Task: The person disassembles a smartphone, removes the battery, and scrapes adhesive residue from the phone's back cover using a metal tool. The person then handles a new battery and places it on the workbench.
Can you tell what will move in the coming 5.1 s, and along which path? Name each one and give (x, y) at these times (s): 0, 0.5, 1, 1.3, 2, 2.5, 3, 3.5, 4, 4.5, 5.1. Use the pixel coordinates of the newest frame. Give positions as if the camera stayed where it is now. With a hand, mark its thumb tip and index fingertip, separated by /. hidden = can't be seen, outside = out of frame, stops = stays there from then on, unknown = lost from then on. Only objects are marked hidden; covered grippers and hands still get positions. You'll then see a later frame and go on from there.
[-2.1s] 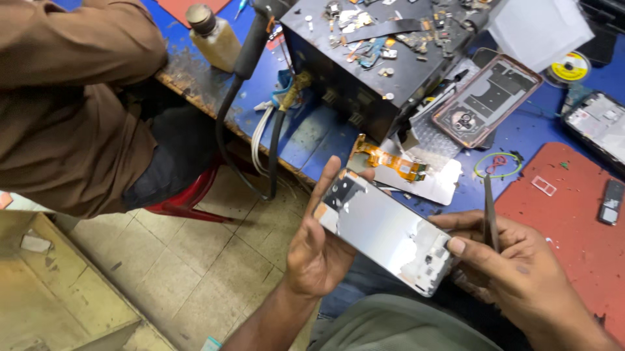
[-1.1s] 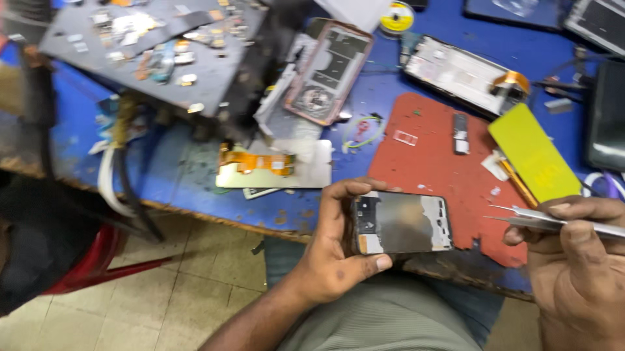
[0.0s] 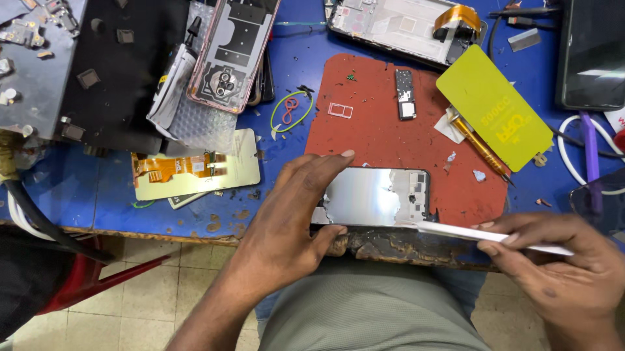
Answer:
metal tweezers: (488, 236) (457, 238) (452, 239) (446, 240) (444, 239) (437, 242) (456, 228) (437, 236) (450, 236) (440, 239) (466, 242)
left hand: (343, 233)/(347, 151) (342, 234)/(341, 151) (344, 234)/(337, 150) (340, 230)/(335, 146) stops
right hand: (490, 240)/(509, 232) (467, 254)/(451, 223) (458, 253)/(454, 227) (450, 249)/(449, 225) (445, 244)/(448, 225) (447, 247)/(445, 232) (456, 241)/(448, 217) (444, 239)/(443, 224) (453, 251)/(449, 226) (436, 248)/(435, 225) (463, 253)/(464, 227)

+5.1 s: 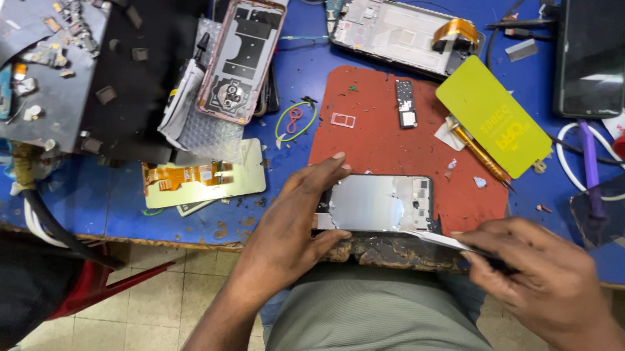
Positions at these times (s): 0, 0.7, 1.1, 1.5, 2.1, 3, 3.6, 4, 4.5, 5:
metal tweezers: (469, 248) (439, 245) (430, 244) (424, 243) (429, 243) (410, 243) (416, 243) (405, 242) (415, 243) (419, 229)
right hand: (466, 259)/(467, 232) (441, 251)/(440, 232) (430, 250)/(430, 229) (424, 246)/(425, 227) (428, 250)/(430, 229) (409, 249)/(414, 230) (415, 248)/(419, 231) (403, 247)/(405, 228) (415, 250)/(419, 232) (424, 242)/(422, 221)

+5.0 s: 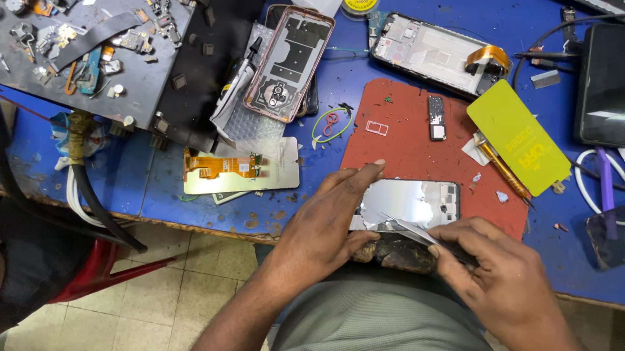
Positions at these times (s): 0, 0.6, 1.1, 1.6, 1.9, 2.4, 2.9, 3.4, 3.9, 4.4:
metal tweezers: (435, 241) (437, 221) (457, 231) (458, 204) (454, 216) (413, 233) (411, 226) (416, 210) (419, 192) (445, 145)
torn gray film piece: hidden hidden hidden hidden hidden hidden hidden hidden (418, 197) (427, 167)
left hand: (375, 238)/(377, 160) (377, 233)/(370, 207) (370, 235)/(371, 215) (367, 228)/(370, 210) (368, 224)/(370, 210) (370, 237)/(377, 206) (382, 226)/(380, 167) stops
right hand: (438, 253)/(438, 233) (438, 229)/(433, 220) (458, 240)/(454, 227) (466, 228)/(466, 208) (436, 227)/(439, 205) (409, 230)/(409, 212) (411, 219)/(416, 206) (416, 215)/(415, 196) (422, 205)/(416, 182) (432, 169)/(433, 155)

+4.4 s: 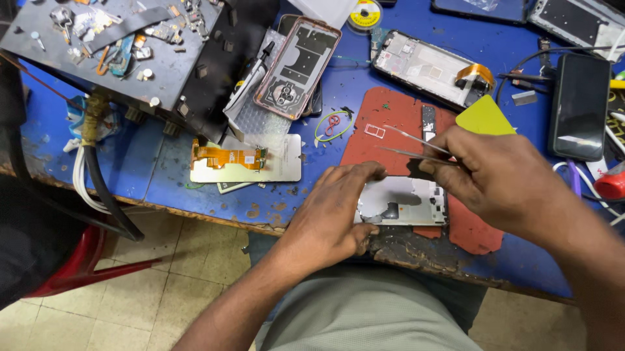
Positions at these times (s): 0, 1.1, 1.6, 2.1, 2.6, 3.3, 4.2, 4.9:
metal tweezers: (436, 153) (470, 215) (426, 235) (420, 235) (417, 239) (414, 238) (401, 228) (390, 221)
torn gray film piece: (420, 170) hidden hidden hidden (509, 243) stops
left hand: (371, 229)/(376, 169) (367, 217)/(364, 207) (367, 211)/(364, 204) (367, 218)/(366, 199) (366, 238)/(371, 190) (366, 237)/(370, 192) (365, 223)/(371, 208) (371, 233)/(375, 178)
right hand: (424, 175)/(425, 162) (467, 227)/(464, 217) (422, 245)/(423, 223) (413, 243)/(420, 224) (411, 246)/(418, 230) (410, 244)/(417, 232) (391, 237)/(395, 213) (394, 226)/(389, 208)

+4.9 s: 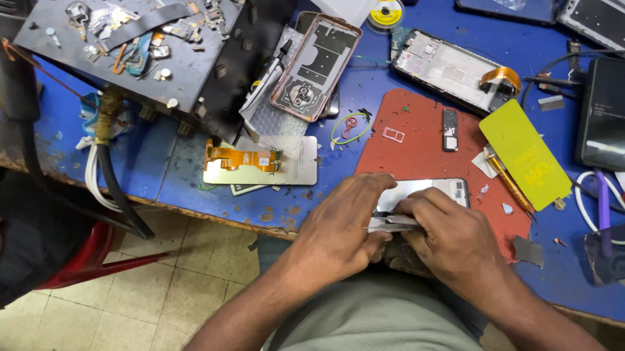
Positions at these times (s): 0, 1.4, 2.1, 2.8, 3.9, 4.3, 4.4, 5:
metal tweezers: (402, 225) (493, 242) (442, 238) (431, 237) (441, 216) (437, 202) (445, 204) (416, 225)
torn gray film piece: (387, 214) hidden (503, 239) (503, 239) hidden hidden hidden hidden
left hand: (383, 238)/(390, 182) (381, 244)/(384, 181) (378, 249)/(380, 187) (377, 250)/(380, 191) (380, 249)/(391, 207) (380, 243)/(414, 213) (379, 245)/(414, 211) (380, 244)/(392, 200)
right hand: (406, 230)/(402, 211) (488, 255)/(494, 235) (440, 251)/(448, 231) (426, 243)/(436, 236) (438, 232)/(449, 217) (459, 231)/(452, 203) (472, 240)/(463, 203) (434, 217)/(420, 199)

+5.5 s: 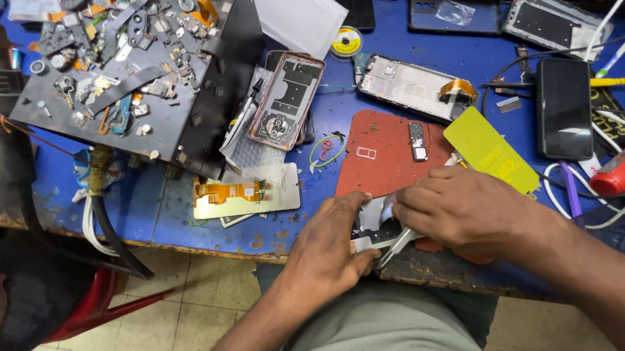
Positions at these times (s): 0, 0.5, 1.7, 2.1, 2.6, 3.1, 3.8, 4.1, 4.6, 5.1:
silver phone mid-frame: (389, 219) (387, 217) (368, 216) (370, 213) (374, 218) (355, 224) (377, 209) (398, 207) (398, 205) (353, 212)
metal tweezers: (398, 244) (428, 240) (462, 260) (565, 325) (532, 254) (517, 250) stops
yellow-green card with black reverse: (491, 153) (491, 153) (491, 153) (491, 153) (491, 153) (491, 153) (510, 154) (559, 123) (544, 106) (544, 106)
gold precision screwdriver: (459, 161) (459, 161) (459, 161) (459, 161) (459, 161) (459, 161) (459, 161) (459, 161) (487, 156) (517, 151)
large silvery film sheet: (378, 211) (408, 190) hidden hidden hidden hidden hidden hidden hidden hidden
left hand: (370, 255)/(363, 196) (366, 253)/(356, 182) (346, 255)/(331, 192) (345, 252)/(324, 193) (354, 258)/(331, 202) (351, 264)/(312, 196) (380, 260)/(342, 179) (379, 242)/(358, 184) (355, 228)/(346, 150) (322, 241)/(303, 166)
right hand: (426, 246)/(400, 213) (465, 212)/(435, 187) (472, 261)/(454, 219) (559, 322)/(560, 302) (536, 269)/(540, 248) (515, 259)/(534, 247) (497, 187)/(511, 153) (501, 191)/(511, 163) (480, 242)/(473, 222) (521, 202)/(526, 189)

